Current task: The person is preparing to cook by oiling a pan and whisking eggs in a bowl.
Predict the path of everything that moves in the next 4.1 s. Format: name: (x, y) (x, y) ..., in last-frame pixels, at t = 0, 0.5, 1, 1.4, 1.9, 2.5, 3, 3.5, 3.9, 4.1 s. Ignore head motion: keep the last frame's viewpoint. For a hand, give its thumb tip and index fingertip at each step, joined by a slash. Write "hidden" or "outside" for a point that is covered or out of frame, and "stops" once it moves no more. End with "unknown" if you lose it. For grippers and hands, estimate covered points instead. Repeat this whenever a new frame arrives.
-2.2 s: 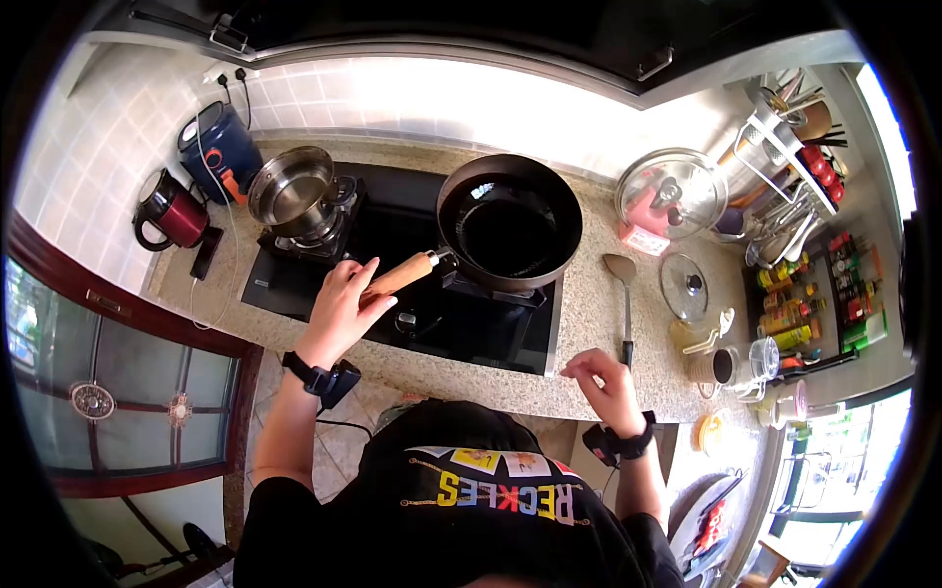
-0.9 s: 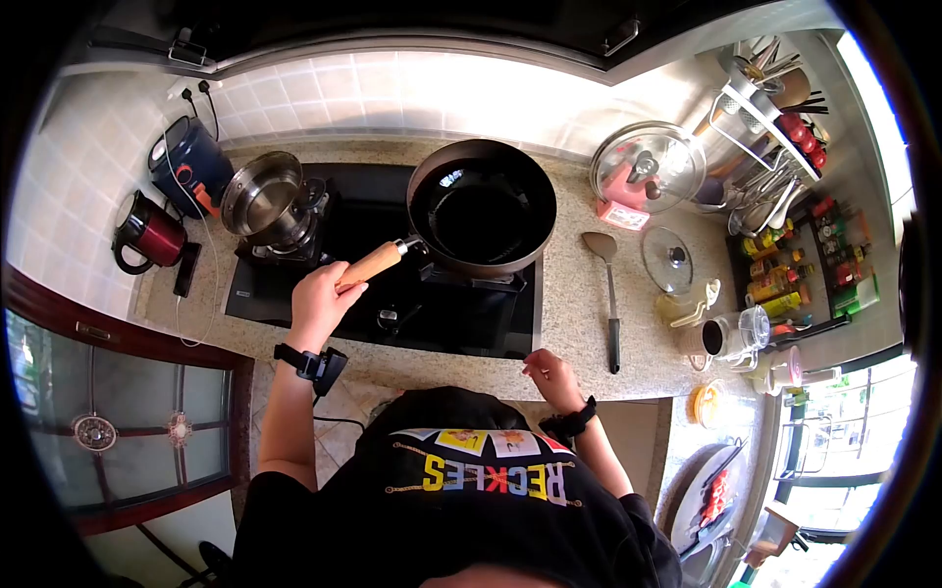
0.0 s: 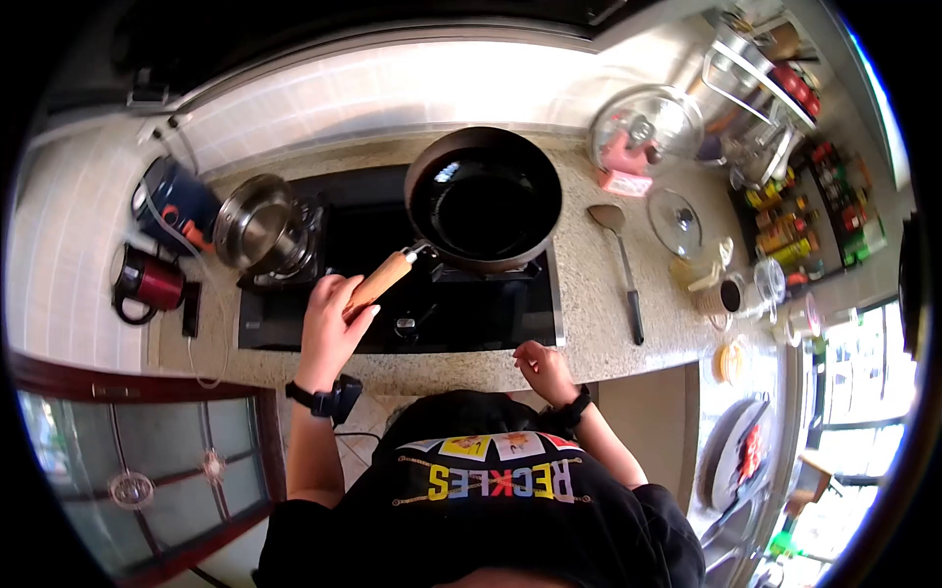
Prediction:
pair of dark chopsticks: hidden (755, 420) (755, 420) (755, 420) (757, 417) (771, 386) (750, 389) (764, 374) (763, 383) (771, 388)
left hand: (370, 304)/(359, 277) (456, 339)/(468, 328) (609, 384)/(621, 376) (714, 398)/(721, 394) (740, 378)/(743, 374) (731, 370)/(730, 369) (731, 368)/(726, 356) (726, 355)/(722, 348) (726, 349)/(724, 347) (732, 348)/(730, 345)
right hand: (519, 357)/(518, 352) (549, 402)/(549, 397) (693, 427)/(693, 424) (743, 430)/(746, 438) (739, 431)/(741, 437) (757, 417)/(758, 422) (754, 416)/(755, 418) (769, 376)/(768, 378) (776, 384)/(771, 387) (781, 389)/(777, 391)

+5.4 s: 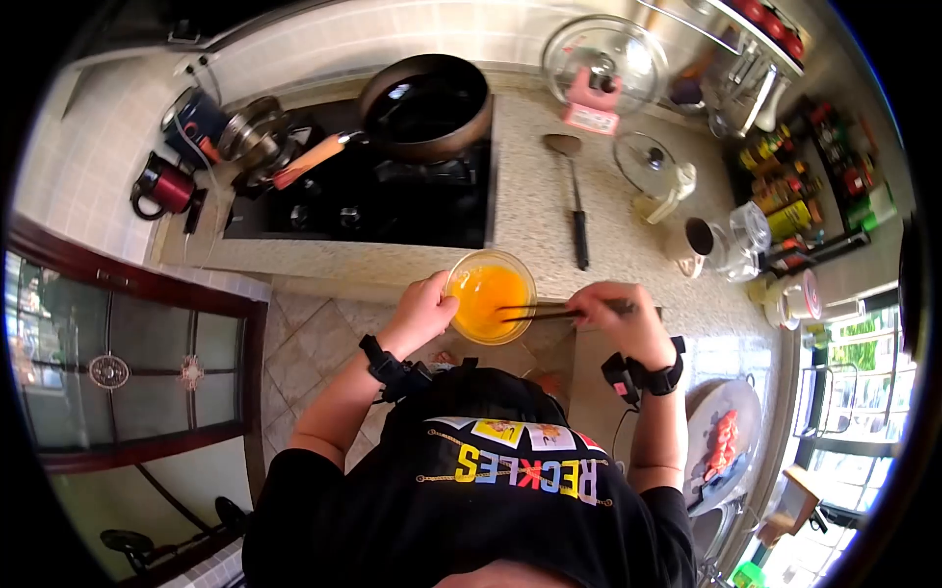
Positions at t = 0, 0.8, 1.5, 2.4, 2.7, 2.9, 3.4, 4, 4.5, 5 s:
pair of dark chopsticks: (564, 310) (420, 220) (458, 170) (408, 205) (413, 199) (398, 201) (414, 191) (410, 194) (430, 191) (413, 208)
glass bowl of eggs: (490, 297) (385, 248) (413, 220) (388, 216) (388, 217) (390, 218) (398, 225) stops
left hand: (453, 295)/(460, 272) (356, 260)/(357, 240) (381, 230)/(384, 215) (359, 221)/(365, 215) (360, 223)/(366, 216) (362, 223)/(368, 216) (369, 231)/(376, 220) (378, 231)/(385, 219) (378, 233)/(376, 227) (378, 232)/(371, 229)
right hand: (578, 301)/(572, 299) (429, 194)/(425, 202) (467, 165)/(464, 167) (423, 186)/(423, 185) (418, 185)/(417, 186) (413, 190)/(412, 189) (423, 195)/(424, 192) (421, 194)/(422, 192) (430, 190)/(432, 187) (424, 200)/(424, 194)

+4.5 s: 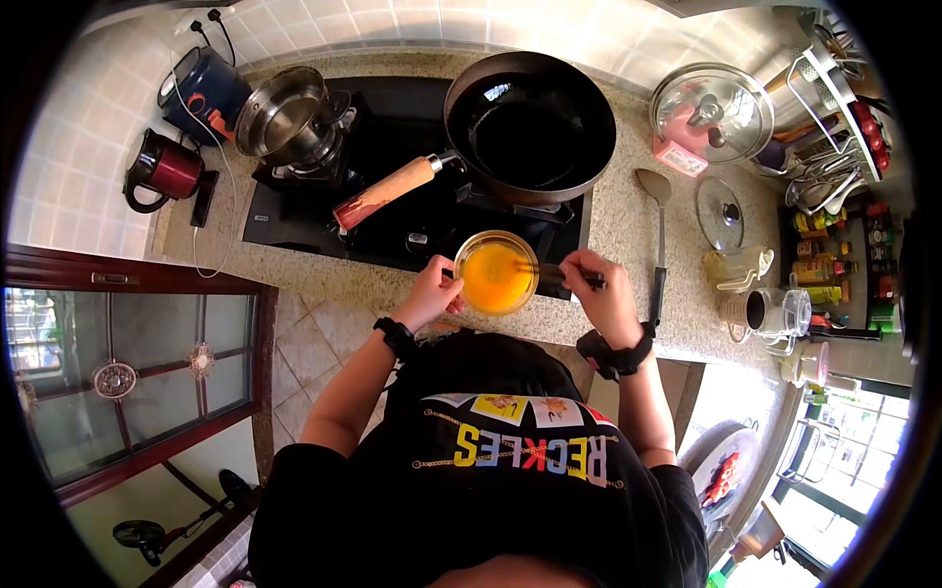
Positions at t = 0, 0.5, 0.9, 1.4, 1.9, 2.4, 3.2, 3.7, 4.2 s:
pair of dark chopsticks: (558, 273) (537, 292) (558, 274) (554, 276) (541, 279) (557, 275) (570, 301) (551, 309) (544, 283)
left hand: (460, 277)/(455, 266) (460, 276)/(451, 271) (460, 276)/(452, 270) (460, 276)/(453, 270) (460, 275)/(452, 270) (455, 273)/(447, 269) (447, 279)/(438, 268) (441, 274)/(434, 263) (453, 270)/(444, 264)
right hand: (561, 274)/(561, 269) (553, 285)/(552, 277) (562, 272)/(562, 266) (557, 270)/(558, 265) (553, 285)/(553, 282) (568, 281)/(568, 278) (588, 296)/(582, 297) (588, 299)/(583, 298) (568, 280)/(568, 278)

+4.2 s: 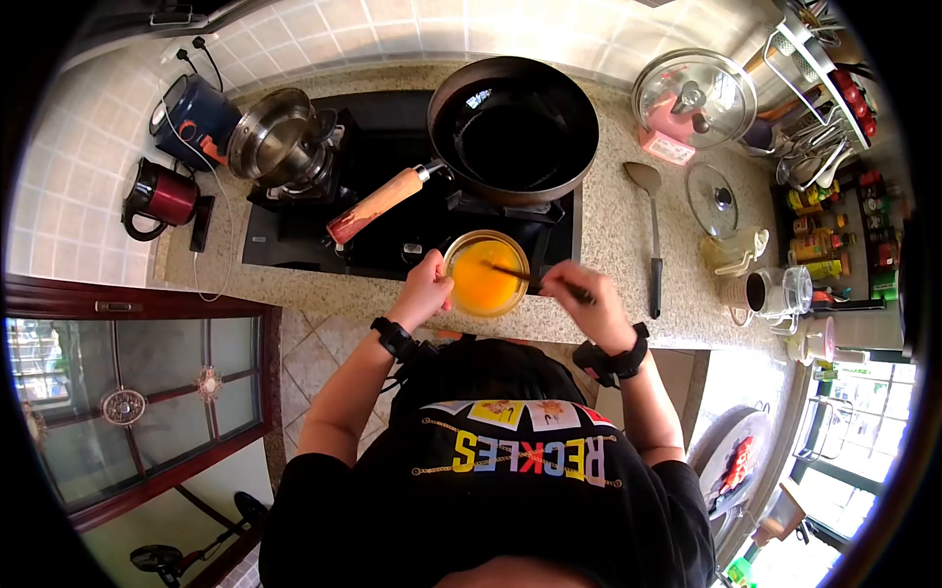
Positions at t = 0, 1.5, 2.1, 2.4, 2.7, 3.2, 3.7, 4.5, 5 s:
pair of dark chopsticks: (537, 281) (538, 274) (564, 281) (579, 287) (571, 303) (548, 300) (573, 285) (571, 307) (555, 300)
left hand: (448, 277)/(439, 271) (446, 264)/(445, 258) (443, 271)/(442, 257) (443, 272)/(440, 256) (440, 276)/(437, 260) (433, 285)/(428, 270) (434, 289)/(431, 275) (441, 283)/(438, 269) (442, 286)/(439, 270)
right hand: (560, 276)/(560, 275) (545, 273)/(544, 269) (578, 275)/(573, 272) (597, 280)/(589, 284) (585, 296)/(580, 293) (577, 299)/(572, 296) (590, 284)/(580, 285) (602, 288)/(594, 292) (591, 288)/(584, 291)

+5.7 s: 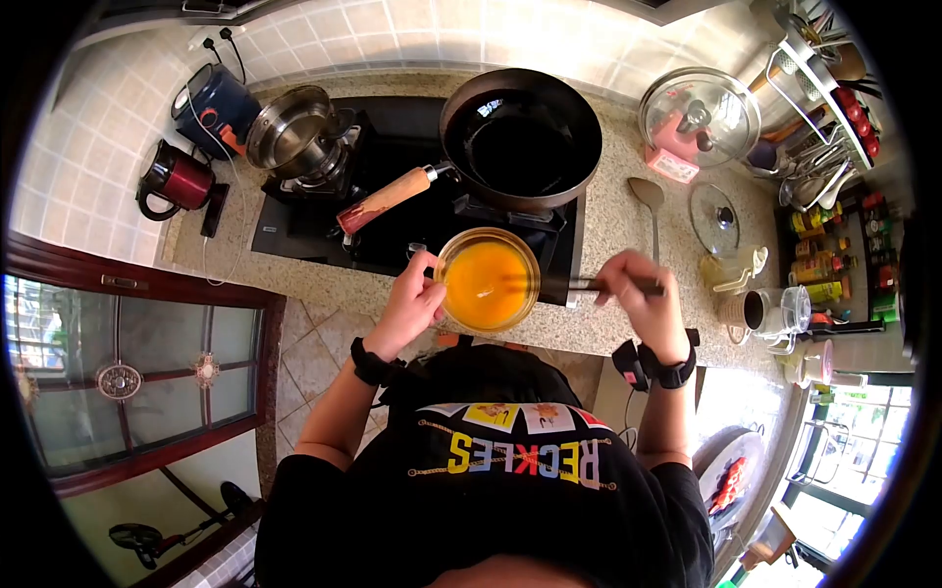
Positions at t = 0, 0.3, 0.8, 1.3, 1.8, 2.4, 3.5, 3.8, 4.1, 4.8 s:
pair of dark chopsticks: (581, 284) (586, 276) (570, 291) (548, 291) (564, 260) (543, 291) (559, 289) (556, 292) (555, 294) (583, 280)
glass bowl of eggs: (487, 279) (488, 279) (485, 275) (487, 269) (486, 271) (480, 274) (474, 263) (473, 261) (475, 263) (481, 270)
left hand: (444, 281)/(442, 266) (444, 280)/(443, 265) (440, 277)/(439, 263) (440, 272)/(440, 256) (440, 273)/(439, 258) (437, 274)/(434, 262) (426, 261)/(428, 248) (424, 261)/(426, 248) (427, 263)/(427, 248) (430, 269)/(437, 253)
right hand: (598, 280)/(594, 281) (599, 279)/(594, 278) (595, 273)/(590, 275) (583, 278)/(578, 281) (592, 257)/(585, 258) (578, 282)/(568, 287) (589, 272)/(583, 275) (589, 274)/(582, 276) (592, 273)/(585, 278) (605, 267)/(599, 273)

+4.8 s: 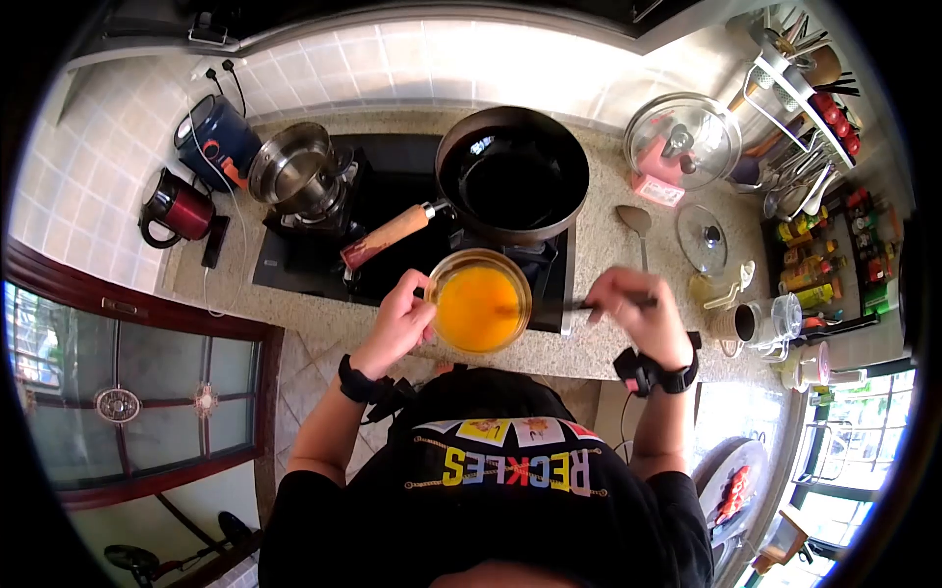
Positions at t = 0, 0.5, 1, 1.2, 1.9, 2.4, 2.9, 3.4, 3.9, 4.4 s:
pair of dark chopsticks: (574, 306) (543, 312) (562, 282) (579, 296) (566, 280) (594, 297) (575, 310) (632, 284) (637, 321) (617, 282)
glass bowl of eggs: (478, 301) (480, 299) (484, 300) (483, 299) (486, 295) (488, 296) (498, 293) (523, 302) (539, 305) (533, 298)
left hand: (431, 301)/(437, 287) (434, 299)/(437, 286) (437, 299)/(439, 287) (437, 299)/(439, 287) (439, 296)/(438, 283) (441, 297)/(442, 283) (448, 296)/(451, 281) (473, 304)/(479, 287) (495, 311)/(494, 295) (486, 298)/(487, 285)
right hand: (594, 293)/(589, 299) (576, 302)/(570, 302) (587, 282)/(583, 285) (594, 287)/(589, 288) (595, 279)/(589, 279) (611, 289)/(606, 292) (605, 302)/(598, 302) (646, 286)/(640, 285) (657, 307)/(652, 308) (641, 283)/(636, 284)

